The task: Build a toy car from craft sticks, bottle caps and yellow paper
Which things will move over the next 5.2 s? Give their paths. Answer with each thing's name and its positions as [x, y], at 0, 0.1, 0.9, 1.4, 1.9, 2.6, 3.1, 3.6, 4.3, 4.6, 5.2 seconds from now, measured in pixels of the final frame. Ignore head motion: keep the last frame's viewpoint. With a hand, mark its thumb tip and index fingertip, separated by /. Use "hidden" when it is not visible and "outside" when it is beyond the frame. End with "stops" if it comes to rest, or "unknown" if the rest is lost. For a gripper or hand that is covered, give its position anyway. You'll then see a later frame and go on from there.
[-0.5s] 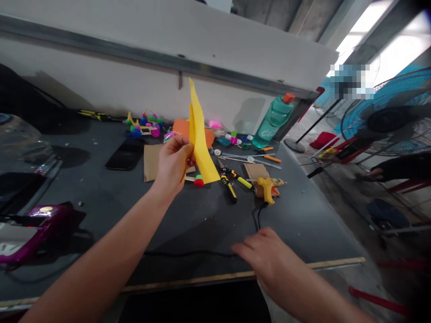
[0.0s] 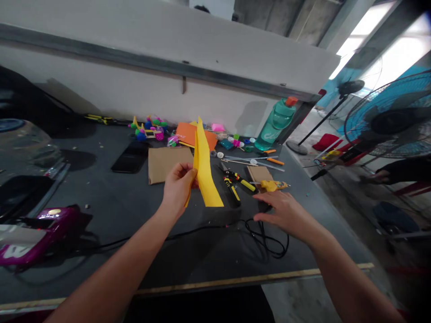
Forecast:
yellow paper sheet: [205, 169] [206, 172] [211, 176] [209, 168] [203, 187] [233, 222] [202, 191] [168, 162] [190, 168] [188, 175] [188, 178]
black power cord: [256, 233] [256, 233] [256, 233] [256, 233] [262, 222] [268, 228] [252, 214] [234, 204] [250, 214] stops
translucent glue sticks: [263, 163] [263, 163] [263, 163] [263, 163] [263, 163] [263, 163] [263, 163] [263, 163] [263, 163] [240, 159] [230, 116]
left hand: [199, 170]/[195, 169] [200, 172]/[195, 171] [198, 179]/[197, 175] [202, 180]/[200, 177] [212, 188]/[209, 195] [240, 227]/[243, 227] [206, 177]/[205, 180] [167, 153]/[169, 156] [188, 162]/[186, 168] [184, 165]/[184, 171] [182, 165]/[183, 172]
right hand: [256, 218]/[254, 199] [266, 231]/[261, 209] [260, 190]/[260, 176] [214, 185]/[214, 186] [272, 198]/[271, 204] [280, 205]/[278, 210] [302, 212]/[294, 208] [313, 229]/[304, 226] [273, 178]/[270, 179] [251, 159]/[249, 157] [239, 124]/[238, 121]

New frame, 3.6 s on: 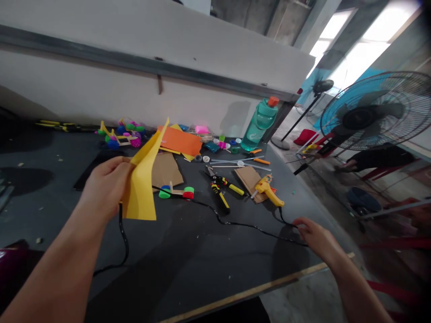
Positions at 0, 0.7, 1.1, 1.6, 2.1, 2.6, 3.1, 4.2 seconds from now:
yellow paper sheet: [143, 179] [169, 184] [168, 192] [168, 195] [166, 193] [167, 196] [168, 196] [192, 198]
yellow hot glue gun: [267, 189] [260, 188] [264, 189] [264, 189] [264, 189] [263, 187] [269, 184] [258, 179]
black power cord: [222, 222] [277, 220] stops
small cardboard piece: [251, 180] [251, 180] [251, 180] [251, 180] [251, 180] [251, 180] [256, 173] [259, 175]
translucent glue sticks: [249, 164] [249, 164] [227, 162] [213, 118] [201, 127] hidden hidden hidden
left hand: [140, 169]/[143, 172] [166, 177]/[164, 184] [163, 181]/[163, 187] [160, 181]/[162, 188] [159, 178]/[161, 187] [165, 179]/[165, 186] [168, 180]/[166, 185] [181, 190]/[181, 194]
right hand: [302, 229]/[293, 226] [261, 182]/[258, 183] [238, 163]/[236, 160] [223, 127]/[222, 124] [210, 127]/[206, 119] [259, 198]/[273, 193] [267, 190]/[277, 189] [199, 202]/[200, 200]

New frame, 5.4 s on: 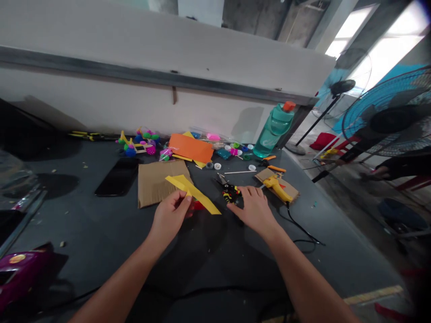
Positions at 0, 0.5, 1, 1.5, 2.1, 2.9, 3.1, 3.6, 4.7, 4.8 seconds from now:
yellow paper sheet: [193, 193] [220, 218] [225, 208] [216, 183] [182, 178] [184, 181] [184, 183] [183, 161] [176, 182] [177, 182]
yellow and black snips: [230, 191] [231, 196] [231, 203] [232, 214] stops
left hand: [193, 197]/[192, 201] [205, 215]/[200, 221] [207, 215]/[202, 222] [181, 190]/[184, 198] [186, 195]/[184, 204] [193, 198]/[191, 209] [196, 201]/[192, 213] [175, 189]/[174, 196] [167, 192]/[165, 199] [167, 192]/[166, 197]
right hand: [231, 204]/[237, 191] [231, 198]/[223, 197] [229, 196]/[228, 188] [221, 183]/[218, 178] [192, 175]/[188, 178] [196, 193]/[183, 180] [201, 193]/[183, 187] [193, 185]/[192, 180] [193, 187]/[193, 186] [192, 186]/[192, 186]

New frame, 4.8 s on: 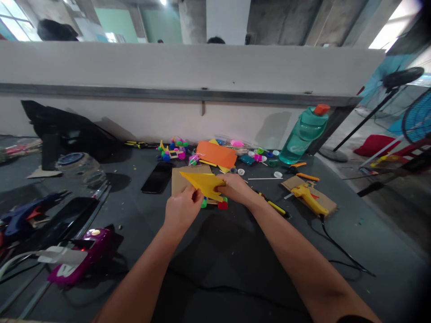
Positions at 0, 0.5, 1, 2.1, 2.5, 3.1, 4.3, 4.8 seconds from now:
yellow paper sheet: [205, 184] [204, 185] [215, 179] [210, 183] [211, 179] [216, 180] stops
yellow and black snips: [271, 204] [271, 204] [271, 204] [258, 203] [277, 230] [252, 241] [247, 230] [251, 231]
left hand: [196, 192]/[195, 196] [197, 192]/[196, 196] [206, 191]/[206, 192] [224, 191]/[218, 189] [224, 183]/[220, 184] [225, 184]/[225, 191] [229, 189]/[229, 191] [228, 187]/[226, 189]
right hand: [217, 188]/[217, 189] [218, 189]/[216, 189] [218, 185]/[215, 180] [258, 218]/[266, 201] [285, 240]/[268, 227] [248, 254]/[242, 243] [244, 242]/[239, 234] [247, 242]/[242, 233]

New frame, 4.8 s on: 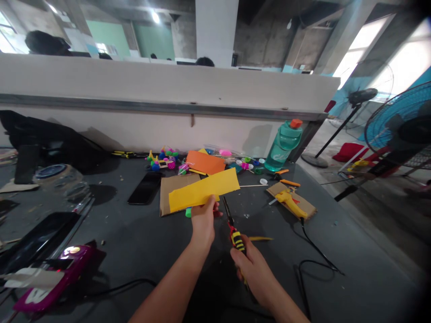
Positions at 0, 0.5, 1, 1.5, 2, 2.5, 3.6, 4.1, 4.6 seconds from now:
yellow paper sheet: [204, 190] [198, 182] [189, 163] [198, 175] stops
small yellow paper strip: [260, 239] [260, 239] [260, 239] [260, 239] [260, 239] [257, 249] [216, 219] stops
yellow and black snips: [236, 238] [269, 221] [269, 223] [266, 221] [285, 205] [262, 216] [245, 209] stops
left hand: [215, 196]/[213, 198] [208, 192]/[208, 198] [192, 175]/[188, 174] [195, 170]/[192, 175] [269, 269]/[278, 268] [246, 271]/[253, 253] [219, 226]/[219, 228] [218, 224]/[218, 230] [214, 219]/[214, 224]
right hand: [234, 250]/[229, 240] [270, 222]/[260, 221] [268, 225]/[260, 224] [267, 223]/[258, 223] [294, 212]/[268, 204] [262, 228]/[263, 215] [225, 228]/[225, 233] [223, 235]/[220, 239] [217, 233]/[219, 236]

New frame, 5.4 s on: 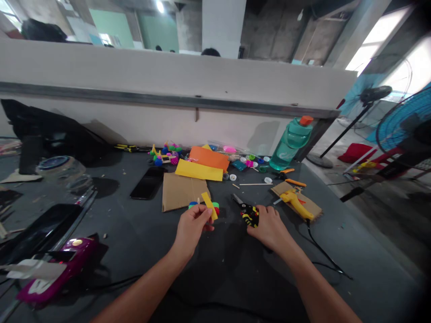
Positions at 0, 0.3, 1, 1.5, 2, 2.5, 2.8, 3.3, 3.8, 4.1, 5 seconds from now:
small yellow paper strip: [209, 206] [213, 189] [213, 191] [216, 192] stops
yellow and black snips: [249, 213] [239, 232] [233, 238] stops
left hand: [214, 208]/[212, 215] [216, 187]/[214, 195] [215, 193]/[216, 205] [219, 195]/[219, 204] stops
right hand: [253, 224]/[257, 209] [234, 240]/[233, 236] [225, 246]/[224, 241] [225, 246]/[224, 244] [225, 246]/[225, 244] [226, 246]/[225, 242] [226, 246]/[224, 240] [225, 246]/[224, 241] stops

